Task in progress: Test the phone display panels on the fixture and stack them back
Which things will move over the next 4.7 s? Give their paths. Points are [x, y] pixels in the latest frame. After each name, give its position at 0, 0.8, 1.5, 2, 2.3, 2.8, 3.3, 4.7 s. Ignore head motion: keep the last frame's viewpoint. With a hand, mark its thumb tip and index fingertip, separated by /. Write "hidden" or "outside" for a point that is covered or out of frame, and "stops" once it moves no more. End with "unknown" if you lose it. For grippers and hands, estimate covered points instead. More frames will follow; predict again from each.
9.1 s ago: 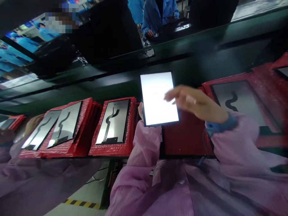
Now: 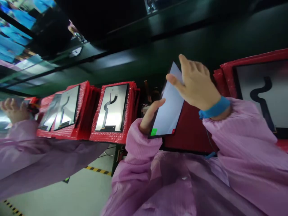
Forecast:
display panel with black flex cable: [169, 105] [186, 104] [187, 107] [198, 114] [195, 111] [185, 113] stops
left hand: [162, 98]/[168, 102] [154, 127]/[157, 118] [159, 124]/[160, 115] [171, 135]/[173, 122] [167, 128]/[168, 115] [166, 126]/[170, 119] [157, 104]/[160, 98] [153, 98]/[155, 96]
right hand: [168, 74]/[178, 58] [181, 80]/[191, 67] [181, 83]/[190, 68] [212, 87]/[220, 60] [209, 86]/[212, 72] [175, 100]/[174, 97] [163, 107]/[164, 109] [166, 99]/[167, 105]

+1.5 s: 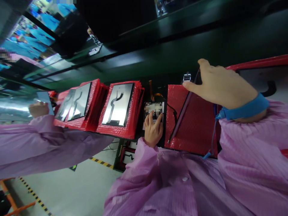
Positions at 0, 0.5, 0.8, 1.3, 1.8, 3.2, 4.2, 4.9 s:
display panel with black flex cable: [185, 107] [197, 115] [194, 112] [184, 113] [185, 113] [185, 113] [187, 110] [116, 106]
red bubble-wrap sleeve: [192, 119] [192, 119] [192, 119] [192, 119] [192, 119] [192, 119] [187, 111] [117, 110]
left hand: [160, 122]/[162, 114] [170, 133]/[173, 121] [167, 127]/[168, 114] [166, 124]/[170, 118] [159, 103]/[162, 98] [155, 97]/[158, 95] [178, 127]/[162, 109] [105, 107]/[104, 112]
right hand: [181, 84]/[191, 70] [211, 89]/[221, 64] [209, 88]/[213, 74] [175, 100]/[176, 97] [164, 106]/[166, 108] [167, 99]/[168, 104] [219, 67]/[214, 76] [178, 96]/[174, 96]

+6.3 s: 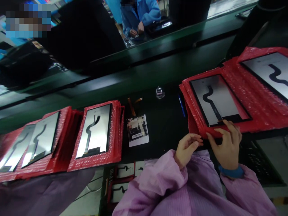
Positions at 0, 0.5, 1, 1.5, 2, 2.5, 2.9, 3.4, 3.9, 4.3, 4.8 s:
display panel with black flex cable: [217, 100] [211, 122] [166, 123] [165, 118] stops
red bubble-wrap sleeve: [218, 104] [213, 127] [167, 127] [165, 122] stops
orange test ribbon cable: [136, 101] [136, 101] [136, 101] [136, 101] [137, 102] [138, 103] [136, 103] [141, 111] [146, 116] stops
left hand: [201, 141]/[200, 138] [202, 134]/[198, 130] [159, 135]/[158, 132] [142, 127]/[144, 124] [136, 103]/[137, 102] [137, 101]/[138, 102] [139, 103]/[141, 104] [145, 111]/[147, 115] [149, 117]/[148, 122] [150, 119]/[148, 124] [150, 120]/[148, 124]
right hand: [208, 133]/[212, 130] [197, 150]/[193, 153] [183, 149]/[181, 143] [181, 142]/[181, 135] [156, 119]/[156, 105] [156, 122]/[155, 106] [154, 123]/[151, 107] [151, 113]/[155, 117] [151, 117]/[153, 119] [151, 118]/[153, 121] [151, 119]/[154, 121]

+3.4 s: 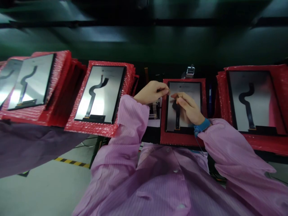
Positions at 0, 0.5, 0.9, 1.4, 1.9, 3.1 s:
orange test ribbon cable: [162, 90] [165, 98] [165, 101] [165, 100] [154, 96] [154, 96]
left hand: [167, 91]/[168, 97] [168, 100]/[167, 106] [168, 103]/[166, 108] [169, 105]/[166, 108] [166, 97]/[164, 95] [162, 119]/[165, 115]
right hand: [179, 97]/[177, 103] [173, 101]/[173, 105] [171, 103]/[171, 106] [170, 104]/[172, 107] [181, 100]/[177, 95] [196, 126]/[197, 120]

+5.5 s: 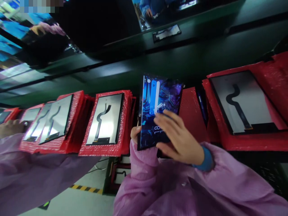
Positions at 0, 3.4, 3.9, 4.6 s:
right hand: [157, 144]/[152, 117] [154, 119]/[145, 105] [166, 178]/[168, 162] [195, 73]/[189, 79]

